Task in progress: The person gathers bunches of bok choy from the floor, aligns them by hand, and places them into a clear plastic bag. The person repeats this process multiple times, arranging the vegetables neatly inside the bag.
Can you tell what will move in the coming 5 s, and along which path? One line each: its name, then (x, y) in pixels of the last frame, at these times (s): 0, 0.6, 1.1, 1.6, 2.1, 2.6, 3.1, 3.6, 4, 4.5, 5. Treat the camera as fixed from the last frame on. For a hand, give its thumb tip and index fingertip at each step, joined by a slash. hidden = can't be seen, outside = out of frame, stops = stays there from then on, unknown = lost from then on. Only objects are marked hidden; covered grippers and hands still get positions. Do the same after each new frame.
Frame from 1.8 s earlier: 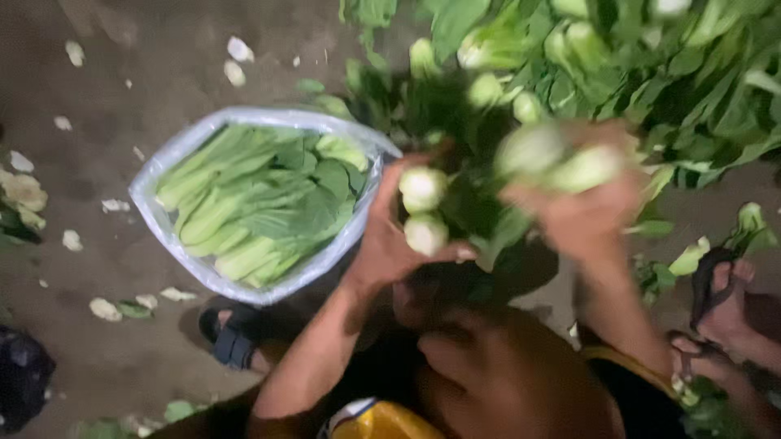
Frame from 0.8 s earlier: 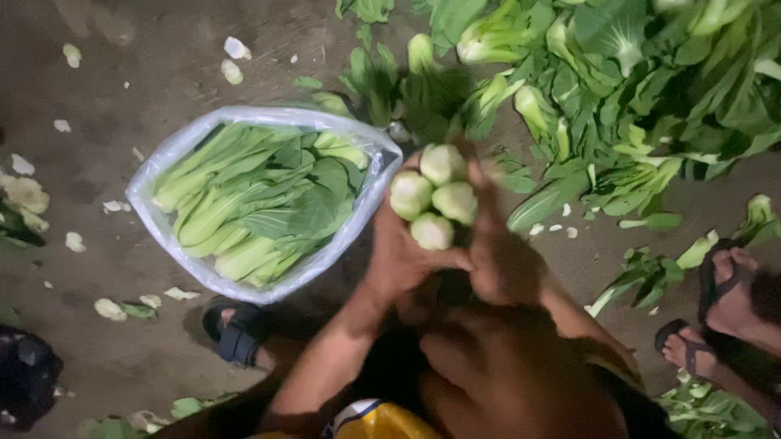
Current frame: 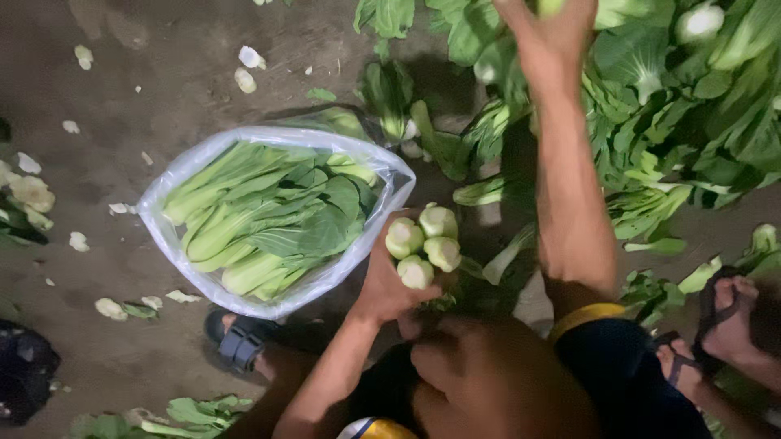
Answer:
bunch of bok choy: (423, 245) (431, 253) (392, 250) (471, 262) (422, 224) (460, 257) (441, 249) (443, 222) (444, 215) (441, 226) (274, 203)
left hand: (442, 290)/(418, 220) (448, 297)/(425, 226) (420, 268)/(379, 209) (485, 300)/(445, 217) (458, 253)/(409, 190) (468, 302)/(455, 223) (460, 292)/(428, 214) (451, 247)/(401, 186) (441, 253)/(383, 186) (454, 308)/(454, 243) (282, 239)/(244, 169)
right hand: outside outside/(479, 5) (540, 33)/outside (468, 263)/(477, 194) (490, 239)/(460, 192) (591, 57)/(608, 25) (588, 34)/(611, 26) (530, 267)/(551, 152) (490, 219)/(511, 138) (481, 260)/(479, 140) (442, 146)/(400, 100)

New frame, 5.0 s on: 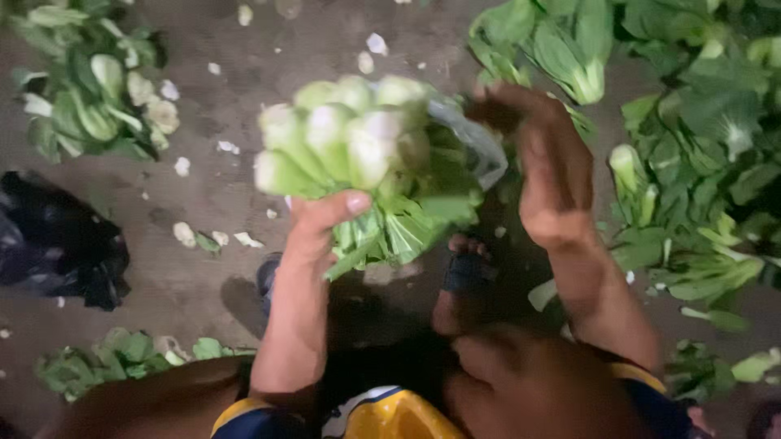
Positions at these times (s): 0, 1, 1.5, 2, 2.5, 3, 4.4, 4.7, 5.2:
clear plastic bag: (470, 149) (470, 149) (433, 200) (425, 193) (432, 181) (443, 188) (440, 184) (443, 180) (444, 176)
bunch of bok choy: (360, 165) (370, 180) (422, 147) (463, 186) (462, 190) (451, 197) (465, 170) (477, 148) (466, 149)
left hand: (360, 196)/(341, 130) (366, 214)/(352, 142) (419, 181)/(426, 88) (448, 214)/(428, 131) (454, 220)/(470, 176) (463, 164)/(459, 161) (483, 238)/(498, 219) (498, 203)/(523, 163) (498, 218)/(518, 186)
right hand: (549, 140)/(516, 95) (501, 83)/(515, 40) (515, 143)/(511, 142) (541, 146)/(535, 148) (522, 138)/(533, 141) (515, 126)/(524, 122) (553, 206)/(531, 219) (557, 206)/(543, 220) (553, 188)/(538, 199)

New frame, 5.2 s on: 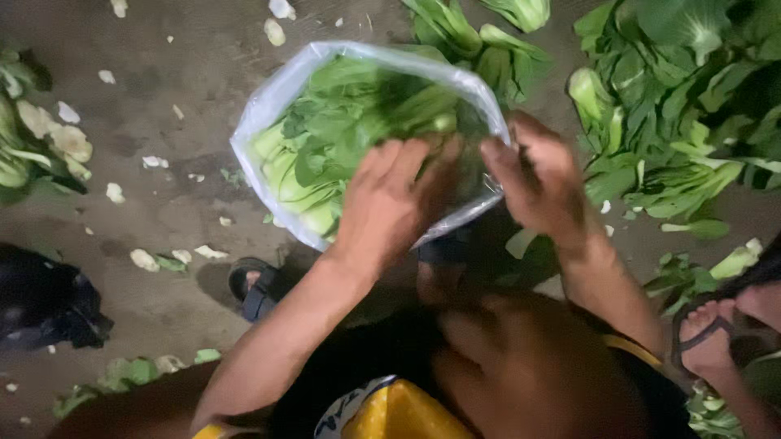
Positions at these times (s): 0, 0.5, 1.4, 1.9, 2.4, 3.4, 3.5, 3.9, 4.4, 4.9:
clear plastic bag: (369, 144) (353, 149) (363, 135) (320, 160) stops
bunch of bok choy: (376, 112) (342, 126) (361, 150) stops
bunch of bok choy: hidden hidden hidden (600, 108) (573, 107) (571, 205) (538, 228) (476, 220) (451, 206) (489, 190)
left hand: (443, 175)/(457, 136) (447, 139)/(428, 85) (267, 185)/(258, 205) (213, 212)/(190, 197) (496, 231)/(491, 201) (519, 240)/(487, 167) (529, 250)/(509, 176) (495, 246)/(470, 188) (479, 222)/(467, 189) (516, 238)/(484, 148)
right hand: (491, 133)/(482, 146) (436, 82)/(423, 84) (493, 55)/(491, 56) (503, 158)/(511, 125) (572, 113)/(604, 90) (538, 203)/(590, 193) (517, 288)/(555, 240) (585, 163)/(604, 139) (487, 97)/(524, 60) (541, 196)/(534, 147)

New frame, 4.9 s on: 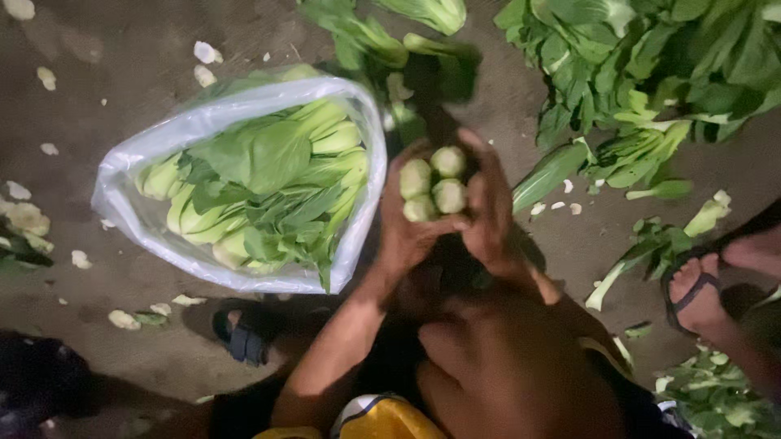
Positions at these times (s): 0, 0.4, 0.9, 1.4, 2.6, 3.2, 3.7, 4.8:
bunch of bok choy: (433, 184) (425, 184) (428, 182) (414, 216) (407, 214) (434, 207) (435, 211) (456, 204)
left hand: (466, 227)/(426, 144) (457, 212)/(422, 164) (459, 215)/(426, 160) (443, 243)/(426, 210) (434, 244)/(409, 203) (464, 238)/(423, 180) (459, 247)/(432, 190) (467, 243)/(427, 178)
right hand: (481, 181)/(469, 135) (480, 181)/(458, 142) (483, 184)/(451, 130) (384, 44)/(386, 21) (387, 113)/(382, 72) (498, 201)/(460, 158) (488, 115)/(503, 88) (514, 207)/(505, 146)

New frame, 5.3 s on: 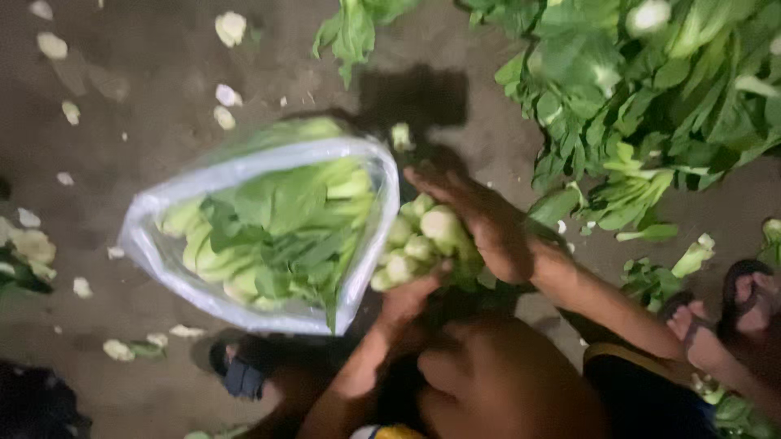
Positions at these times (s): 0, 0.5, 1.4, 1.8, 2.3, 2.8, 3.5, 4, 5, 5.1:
clear plastic bag: (271, 232) (271, 232) (271, 232) (271, 232) (271, 232) (271, 232) (223, 206) (198, 213) (181, 217) (191, 213)
bunch of bok choy: (421, 241) (432, 250) (458, 267) (428, 260) (461, 246) (393, 193) (233, 226) (213, 224) (219, 221) (225, 190)
left hand: (449, 265)/(441, 237) (451, 280)/(425, 229) (463, 309)/(440, 242) (452, 283)/(391, 237) (471, 289)/(411, 229) (390, 377)/(290, 222) (131, 233)/(159, 214) (106, 191)/(78, 188) (91, 188)/(63, 187) (107, 189)/(85, 181)
right hand: (432, 255)/(421, 174) (455, 20)/outside (414, 130)/(458, 108) (562, 185)/(571, 162) (536, 247)/(566, 166) (404, 212)/(484, 90) (301, 239)/(208, 189) (179, 188)/(138, 165) (245, 203)/(217, 201) (270, 203)/(234, 221)

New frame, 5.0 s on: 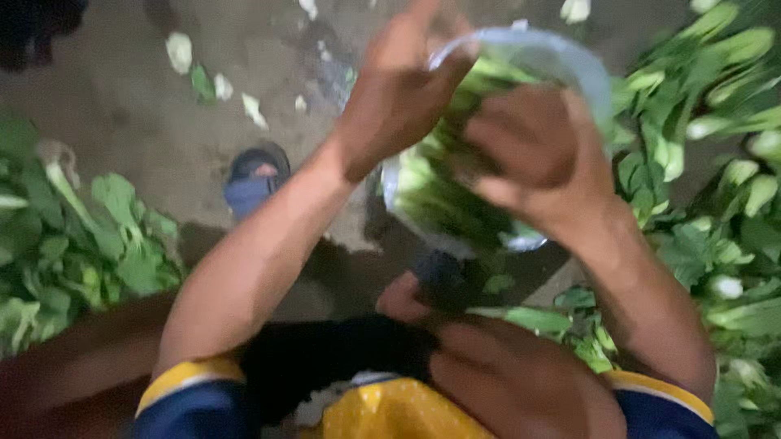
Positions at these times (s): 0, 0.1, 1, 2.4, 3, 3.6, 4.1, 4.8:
clear plastic bag: (498, 140) (496, 141) (497, 143) (515, 196) (494, 211) stops
bunch of bok choy: (458, 146) (487, 137) (502, 139) (502, 204) stops
small bunch of bok choy: hidden hidden hidden (691, 183) (624, 168) (524, 289) (546, 322) (497, 311)
head of bok choy: hidden hidden hidden hidden hidden hidden outside (700, 416)
left hand: (473, 46)/(458, 19) (467, 54)/(460, 29) (401, 182)/(393, 149) (456, 225)/(503, 148) (518, 342)/(557, 296) (503, 327)/(515, 271) (520, 336)/(545, 293) (467, 329)/(492, 287)
right hand: (477, 155)/(467, 132) (483, 172)/(452, 153) (426, 233)/(404, 207) (583, 211)/(603, 206) (618, 194)/(654, 188) (655, 211)/(682, 212) (560, 337)/(572, 305) (684, 420)/(701, 424)

